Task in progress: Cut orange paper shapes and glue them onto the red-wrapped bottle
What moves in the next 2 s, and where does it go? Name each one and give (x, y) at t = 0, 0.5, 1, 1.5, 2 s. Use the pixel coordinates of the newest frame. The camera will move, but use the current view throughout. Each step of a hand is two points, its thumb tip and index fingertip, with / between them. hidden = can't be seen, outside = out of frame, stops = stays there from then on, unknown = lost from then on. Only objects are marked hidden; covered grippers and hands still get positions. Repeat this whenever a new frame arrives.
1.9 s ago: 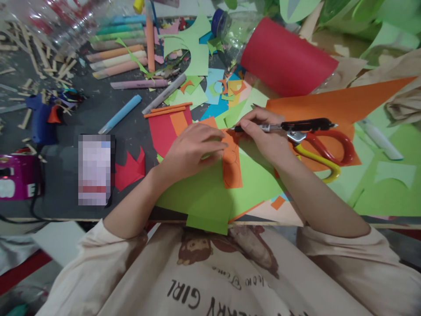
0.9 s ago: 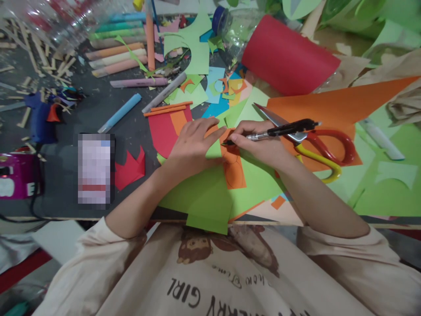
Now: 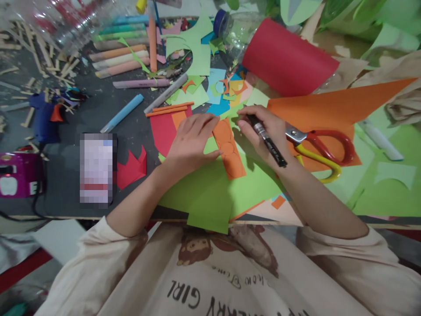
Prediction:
black marker pen: (266, 139) (279, 143) (267, 153) (238, 146) (238, 146)
orange paper piece with bow outline: (228, 149) (223, 140) (222, 139) (191, 116) (194, 121)
left hand: (220, 150)/(221, 120) (217, 133)/(215, 107) (232, 140)/(214, 143) (206, 125)/(201, 139) (213, 129)/(205, 144)
right hand: (238, 122)/(235, 120) (228, 139)/(229, 134) (223, 143)/(223, 141) (256, 132)/(238, 124) (304, 160)/(308, 134)

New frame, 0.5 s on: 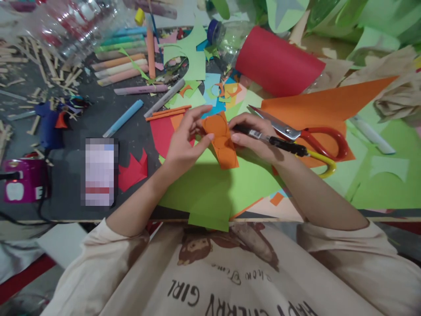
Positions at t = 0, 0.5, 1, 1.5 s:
black marker pen: (273, 141) (262, 151) (235, 146) (235, 146)
orange paper piece with bow outline: (220, 140) (219, 139) (189, 119) (192, 123)
left hand: (214, 134)/(211, 109) (228, 140)/(212, 144) (204, 126)/(199, 140) (210, 131)/(204, 145)
right hand: (225, 139)/(226, 135) (221, 143)/(221, 142) (252, 132)/(235, 125) (301, 157)/(303, 132)

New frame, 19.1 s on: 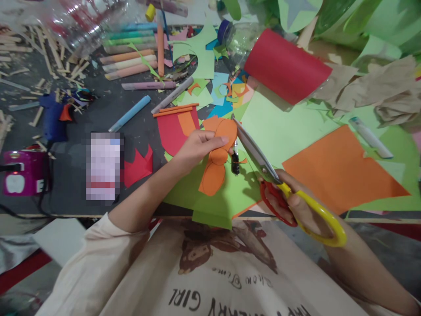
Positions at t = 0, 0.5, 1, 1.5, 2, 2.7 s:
orange paper piece with bow outline: (218, 155) (217, 152) (213, 149) (223, 153) (222, 129) (221, 115)
scissors with red and yellow handles: (280, 184) (294, 170) (296, 126) (301, 125) stops
left hand: (235, 139)/(225, 154) (231, 132)/(221, 149) (236, 137)/(212, 142) (243, 157)/(224, 157) (214, 114)/(201, 112) (228, 140)/(215, 103)
right hand: (286, 198)/(256, 185) (285, 180)/(279, 171) (300, 137)/(296, 129) (235, 142)/(239, 148) (243, 132)/(248, 141) (228, 142)/(233, 148)

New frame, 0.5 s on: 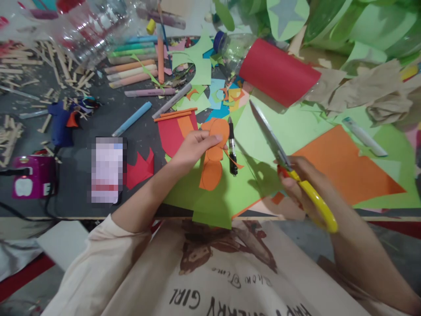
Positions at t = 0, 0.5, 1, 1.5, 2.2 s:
orange paper piece with bow outline: (215, 154) (211, 151) (221, 155) (219, 132) (218, 119)
scissors with red and yellow handles: (289, 169) (291, 128) (294, 126) stops
left hand: (228, 135)/(219, 151) (232, 139)/(210, 144) (239, 157)/(222, 158) (211, 118)/(200, 116) (225, 142)/(212, 107)
right hand: (281, 179)/(276, 171) (295, 138)/(291, 130) (231, 144)/(236, 150) (238, 134)/(245, 142) (226, 143)/(231, 149)

